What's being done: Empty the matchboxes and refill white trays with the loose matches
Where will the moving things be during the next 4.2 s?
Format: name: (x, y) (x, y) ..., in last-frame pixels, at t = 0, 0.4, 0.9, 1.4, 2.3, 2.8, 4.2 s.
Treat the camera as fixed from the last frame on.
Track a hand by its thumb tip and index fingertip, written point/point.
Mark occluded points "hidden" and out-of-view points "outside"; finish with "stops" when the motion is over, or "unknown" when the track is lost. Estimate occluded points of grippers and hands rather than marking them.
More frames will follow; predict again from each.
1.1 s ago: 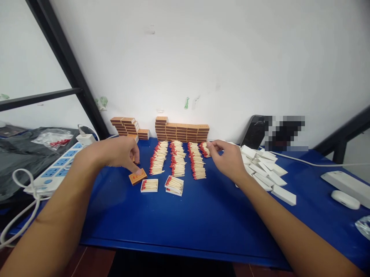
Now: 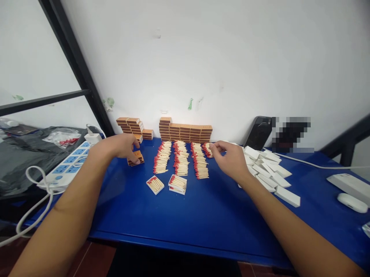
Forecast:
orange matchbox sleeve: (138, 136) (138, 136) (138, 136) (138, 136) (138, 135) (136, 137) (182, 148)
orange matchbox: (138, 141) (138, 141) (138, 141) (138, 141) (138, 141) (138, 142) (145, 150)
left hand: (138, 163)/(137, 152) (134, 170)/(132, 163) (135, 135)/(131, 131) (133, 142)/(127, 135) (138, 141)/(134, 134) (140, 144)/(134, 136) (185, 154)/(183, 142)
right hand: (210, 144)/(213, 154) (210, 144)/(212, 154) (210, 145)/(213, 156) (210, 145)/(213, 154) (209, 147)/(213, 157) (207, 148)/(214, 158) (197, 147)/(197, 148)

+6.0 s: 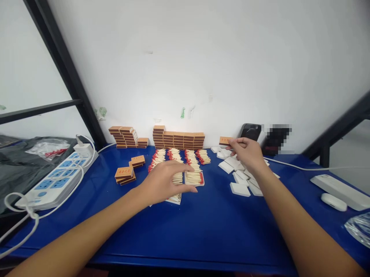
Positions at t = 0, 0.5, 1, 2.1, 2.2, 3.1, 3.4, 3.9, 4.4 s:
white matchbox tray: (174, 190) (174, 190) (174, 190) (179, 184) (179, 185) (178, 190) (176, 188) (174, 183) (174, 181)
white matchbox tray: (174, 200) (174, 200) (174, 200) (174, 200) (174, 200) (169, 209) stops
white matchbox tray: (194, 178) (202, 213) stops
orange matchbox sleeve: (226, 141) (214, 155) (215, 182) stops
left hand: (198, 193)/(195, 172) (206, 229)/(204, 206) (170, 206)/(172, 184) (177, 193)/(175, 181) (178, 194)/(175, 182) (177, 200)/(172, 194) (177, 196)/(170, 194) (177, 186)/(169, 188) (173, 182)/(173, 177)
right hand: (227, 137)/(231, 143) (216, 153)/(221, 157) (213, 175)/(225, 176) (184, 190)/(185, 185) (184, 192)/(184, 187) (179, 178)/(176, 178) (182, 174)/(180, 173) (181, 183)/(182, 183) (182, 187)/(179, 177)

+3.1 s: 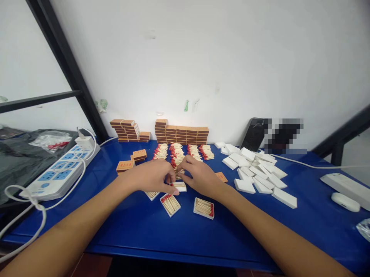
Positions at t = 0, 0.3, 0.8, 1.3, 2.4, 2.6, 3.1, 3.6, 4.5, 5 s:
white matchbox tray: (152, 195) (152, 195) (152, 195) (152, 195) (152, 195) (152, 195) (152, 195) (152, 195) (150, 190) (149, 180)
white matchbox tray: (180, 185) (178, 184) (175, 178) (176, 176) (247, 155) hidden hidden hidden hidden hidden
white matchbox tray: (171, 204) (171, 204) (171, 204) (171, 204) (171, 204) (171, 204) (167, 205) (174, 204) (179, 198) (178, 199)
left hand: (179, 195)/(173, 189) (178, 191)/(171, 189) (179, 181)/(170, 183) (174, 177)/(175, 172) (174, 182)/(179, 157) (176, 181)/(179, 156) (174, 174)/(178, 154) (173, 170)/(167, 166) (146, 198)/(153, 186) (154, 184)/(147, 188)
right hand: (181, 174)/(178, 173) (184, 169)/(181, 168) (183, 178)/(184, 179) (183, 183)/(181, 172) (243, 154)/(251, 155) (226, 152)/(230, 152) (172, 217)/(177, 204) (176, 215)/(179, 200) (178, 208)/(181, 196) (155, 190)/(159, 179)

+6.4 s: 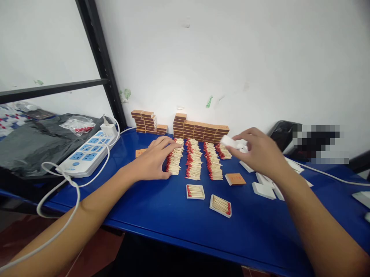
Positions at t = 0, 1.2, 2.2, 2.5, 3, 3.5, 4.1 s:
white matchbox tray: (195, 192) (196, 191) (231, 161) (230, 159) (229, 158) (232, 156) hidden
left hand: (172, 172)/(184, 147) (185, 172)/(188, 163) (182, 168)/(184, 163) (183, 167)/(184, 162) (182, 166)/(183, 162) (180, 164)/(183, 161) (180, 163)/(182, 161)
right hand: (227, 146)/(232, 142) (199, 200)/(196, 192) (233, 163)/(228, 162) (231, 154)/(229, 154) (231, 162)/(228, 155) (229, 160)/(230, 153) (243, 176)/(240, 164)

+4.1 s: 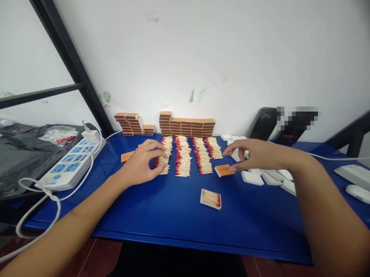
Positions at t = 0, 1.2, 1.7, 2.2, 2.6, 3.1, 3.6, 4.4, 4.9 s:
white matchbox tray: (211, 199) (211, 199) (211, 199) (211, 199) (227, 178) (219, 160) (220, 157) (219, 156) (219, 153)
orange matchbox sleeve: (224, 171) (229, 170) (231, 175) (261, 227) stops
right hand: (229, 167)/(227, 156) (227, 178)/(225, 169) (234, 185)/(232, 177) (233, 205)/(206, 199) (234, 187)/(225, 175) (221, 166)/(218, 159) (218, 161)/(217, 160) (218, 162)/(218, 152) (216, 159)/(219, 150)

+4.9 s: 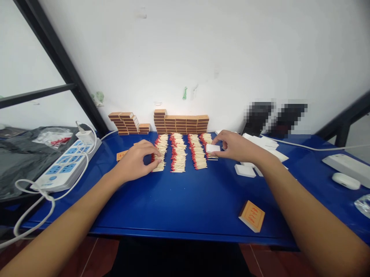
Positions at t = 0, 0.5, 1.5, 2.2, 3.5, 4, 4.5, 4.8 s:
white matchbox tray: (213, 148) (214, 145) (219, 160) (264, 127) hidden hidden hidden hidden
orange matchbox sleeve: (252, 216) (252, 216) (252, 216) (252, 216) (252, 216) (219, 166) (199, 145) (197, 149)
left hand: (159, 160)/(160, 159) (159, 160)/(161, 160) (159, 160)/(160, 160) (160, 160)/(161, 160) (161, 160)/(162, 160) (153, 151)/(155, 150) (140, 160)/(135, 148) (136, 165)/(135, 147)
right hand: (210, 154)/(213, 146) (212, 150)/(217, 147) (216, 163)/(213, 161) (261, 128)/(262, 124) unknown

